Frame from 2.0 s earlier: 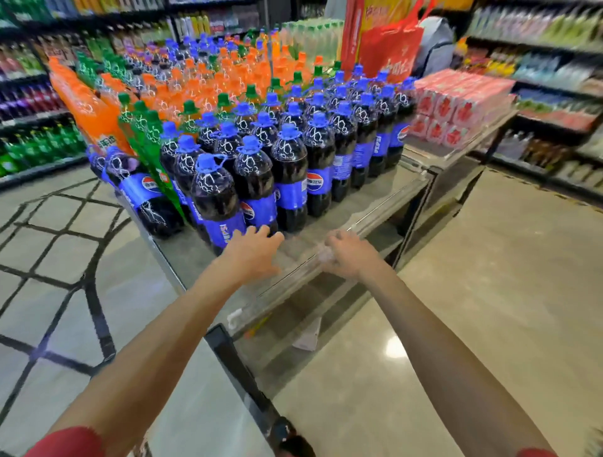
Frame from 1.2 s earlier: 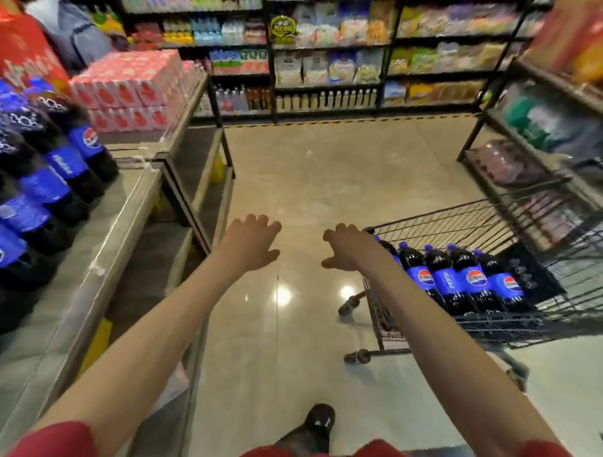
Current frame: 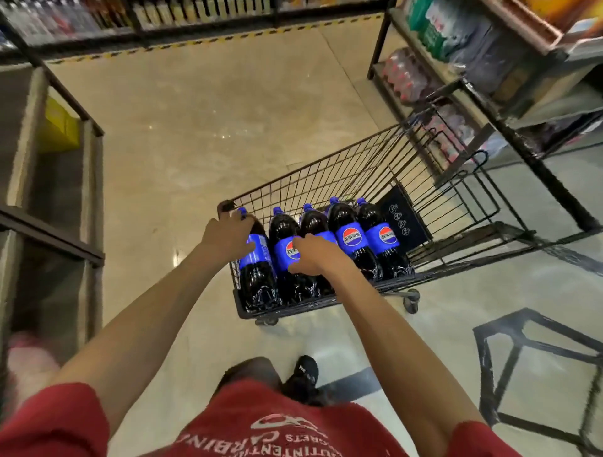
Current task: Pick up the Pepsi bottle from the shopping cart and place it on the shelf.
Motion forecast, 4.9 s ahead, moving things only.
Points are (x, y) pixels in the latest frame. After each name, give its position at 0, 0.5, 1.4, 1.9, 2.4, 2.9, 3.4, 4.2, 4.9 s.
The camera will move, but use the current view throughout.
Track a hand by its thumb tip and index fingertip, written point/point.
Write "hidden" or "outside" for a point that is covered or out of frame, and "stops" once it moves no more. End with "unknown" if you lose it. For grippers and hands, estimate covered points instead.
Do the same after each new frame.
large Pepsi bottle with blue cap: (255, 262) (255, 262) (254, 255) (253, 256) (260, 250) (251, 233) (164, 228) outside outside
left hand: (252, 243)/(247, 222) (253, 240)/(240, 226) (264, 229)/(237, 216) (265, 230)/(237, 220) (270, 221)/(241, 226) (256, 212)/(218, 207) (173, 210)/(102, 209) outside outside
right hand: (291, 266)/(298, 245) (277, 270)/(286, 258) (250, 268)/(264, 263) (241, 259)/(254, 264) (251, 256)/(269, 255) (247, 258)/(262, 241) (183, 276)/(186, 228) outside outside

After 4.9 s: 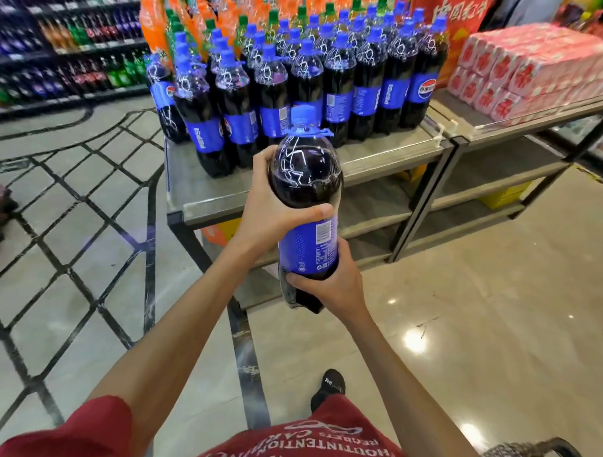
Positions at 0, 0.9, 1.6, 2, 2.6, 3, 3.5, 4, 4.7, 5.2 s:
large Pepsi bottle with blue cap: (307, 215) (386, 112) (426, 77) (444, 69) (449, 69) (449, 78) (449, 79) (448, 80) (447, 81) (444, 86)
left hand: (327, 213)/(286, 157) (400, 111)/(376, 76) (439, 77)/(422, 46) (457, 67)/(435, 38) (461, 74)/(438, 43) (464, 82)/(440, 53) (463, 85)/(441, 53) (464, 85)/(440, 54) (446, 88)/(433, 61) (426, 110)/(429, 97)
right hand: (285, 275)/(321, 238) (362, 159)/(386, 143) (403, 117)/(423, 103) (424, 110)/(437, 95) (433, 110)/(439, 95) (434, 119)/(439, 101) (434, 121)/(439, 102) (432, 122)/(437, 105) (431, 120)/(442, 109) (451, 147)/(460, 138)

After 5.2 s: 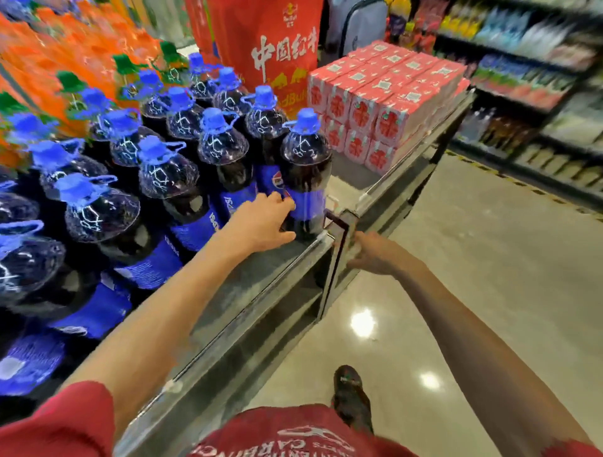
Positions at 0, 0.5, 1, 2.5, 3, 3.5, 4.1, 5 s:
left hand: (294, 234)/(291, 207) (384, 315)/(397, 282) outside outside outside outside outside outside
right hand: (346, 264)/(351, 239) (435, 363)/(457, 335) outside unknown

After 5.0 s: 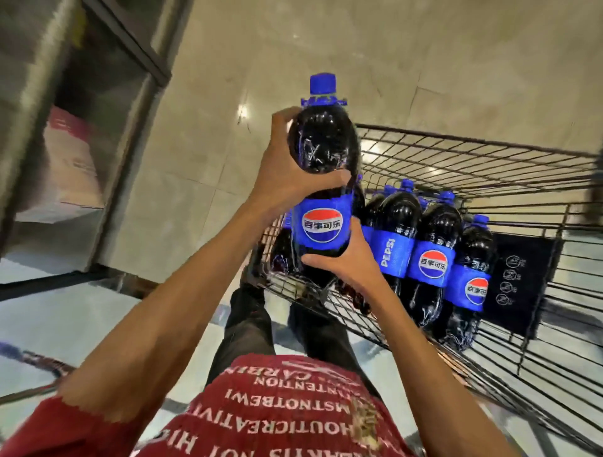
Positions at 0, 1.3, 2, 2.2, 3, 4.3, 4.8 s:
large Pepsi bottle with blue cap: (322, 188) outside outside outside outside outside outside
right hand: (302, 259)/(332, 219) outside outside outside outside outside outside

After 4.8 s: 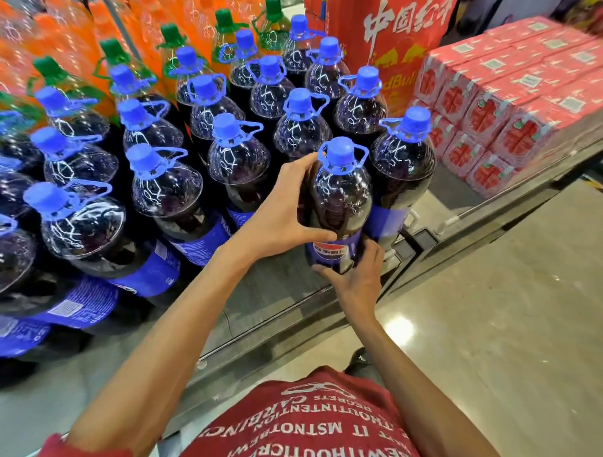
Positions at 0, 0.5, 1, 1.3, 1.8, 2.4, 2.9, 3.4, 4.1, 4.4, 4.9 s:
left hand: (336, 238)/(318, 157) (335, 232)/(315, 157) (337, 235)/(308, 175) (327, 237)/(301, 193) (337, 318)/(341, 289) outside outside unknown
right hand: (314, 262)/(358, 237) (315, 260)/(357, 236) (316, 262)/(354, 237) (332, 264)/(359, 241) (380, 371)/(410, 338) outside outside unknown

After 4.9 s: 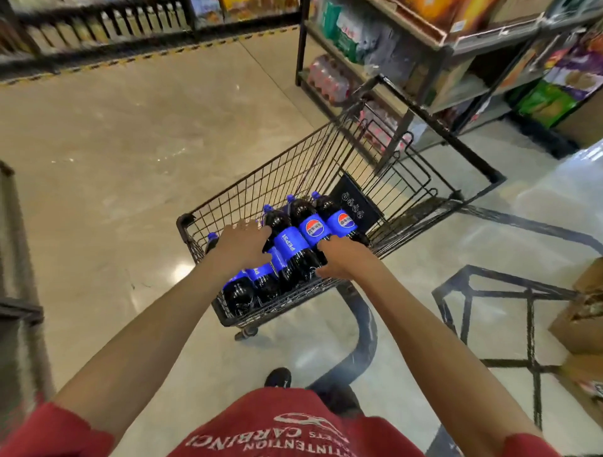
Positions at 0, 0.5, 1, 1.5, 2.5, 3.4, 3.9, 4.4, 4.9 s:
large Pepsi bottle with blue cap: (290, 243) (290, 243) (290, 243) (289, 243) (276, 240) (261, 209) (182, 288) outside outside
left hand: (269, 255)/(264, 233) (286, 235)/(275, 225) (289, 237)/(274, 236) (288, 224)/(263, 226) (279, 226)/(251, 225) (278, 191)/(217, 188) (216, 245)/(54, 298) unknown
right hand: (317, 271)/(324, 252) (324, 239)/(324, 225) (313, 241)/(310, 228) (298, 252)/(303, 237) (283, 254)/(289, 248) (297, 246)/(267, 217) (253, 329)/(201, 284) outside outside

